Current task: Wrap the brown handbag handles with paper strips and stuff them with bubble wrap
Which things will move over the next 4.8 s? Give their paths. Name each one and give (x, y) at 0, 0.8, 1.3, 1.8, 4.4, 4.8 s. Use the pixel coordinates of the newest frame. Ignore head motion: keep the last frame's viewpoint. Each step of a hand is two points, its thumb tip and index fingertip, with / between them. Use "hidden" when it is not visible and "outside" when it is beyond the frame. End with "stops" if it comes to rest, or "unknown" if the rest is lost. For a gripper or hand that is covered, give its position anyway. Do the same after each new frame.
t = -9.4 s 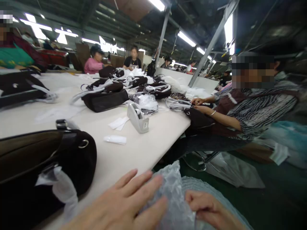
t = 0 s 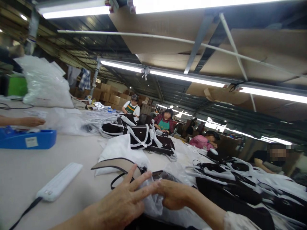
dark brown handbag: (161, 214) (160, 217) (156, 216) (157, 215) (156, 205) (136, 206)
bubble wrap sheet: (153, 195) (168, 203) (185, 216) (188, 225) (146, 217) (146, 217)
left hand: (143, 213)/(138, 213) (129, 196)/(137, 186) (164, 229)/(171, 204) (162, 227)/(163, 222) (126, 169)/(122, 177) (127, 167)/(124, 162)
right hand: (161, 209)/(146, 212) (167, 210)/(164, 205) (187, 229)/(176, 205) outside unknown

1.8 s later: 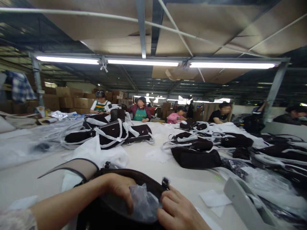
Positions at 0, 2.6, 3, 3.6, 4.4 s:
dark brown handbag: (122, 208) (119, 200) (98, 213) (116, 204) (136, 205)
bubble wrap sheet: (143, 203) outside stops
left hand: (129, 216)/(133, 209) (76, 182)/(81, 190) (75, 180)/(75, 175) (76, 208)/(103, 179) (99, 210)/(113, 179)

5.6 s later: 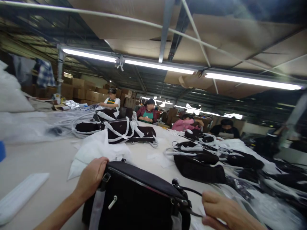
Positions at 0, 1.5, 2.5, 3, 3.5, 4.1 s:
dark brown handbag: (137, 201) (130, 201) (139, 201) (138, 201) (134, 191) (127, 177)
left hand: (107, 162)/(109, 166) (166, 196)/(163, 188) (144, 167)/(141, 173) (130, 158)/(124, 160) (124, 153)/(138, 143) (114, 161)/(126, 149)
right hand: (200, 215)/(211, 226) (177, 197)/(182, 208) (226, 213)/(224, 211) unknown

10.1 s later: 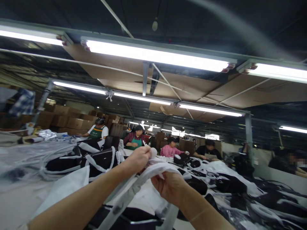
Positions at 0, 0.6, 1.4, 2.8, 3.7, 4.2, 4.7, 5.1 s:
dark brown handbag: (127, 219) (131, 228) (138, 213) (134, 214) outside outside outside (129, 223)
white paper strip: (150, 152) (148, 161) (151, 151) (147, 151) (153, 151) (126, 151) stops
left hand: (152, 151)/(151, 157) (148, 154)/(148, 159) (153, 145)/(153, 147) (143, 148)/(146, 152) (146, 161)/(150, 158) (117, 158)/(115, 140) unknown
right hand: (148, 165)/(151, 163) (146, 179)/(149, 171) (156, 149)/(155, 155) (147, 146)/(149, 145) (153, 134)/(154, 136) (179, 202)/(178, 192) outside outside

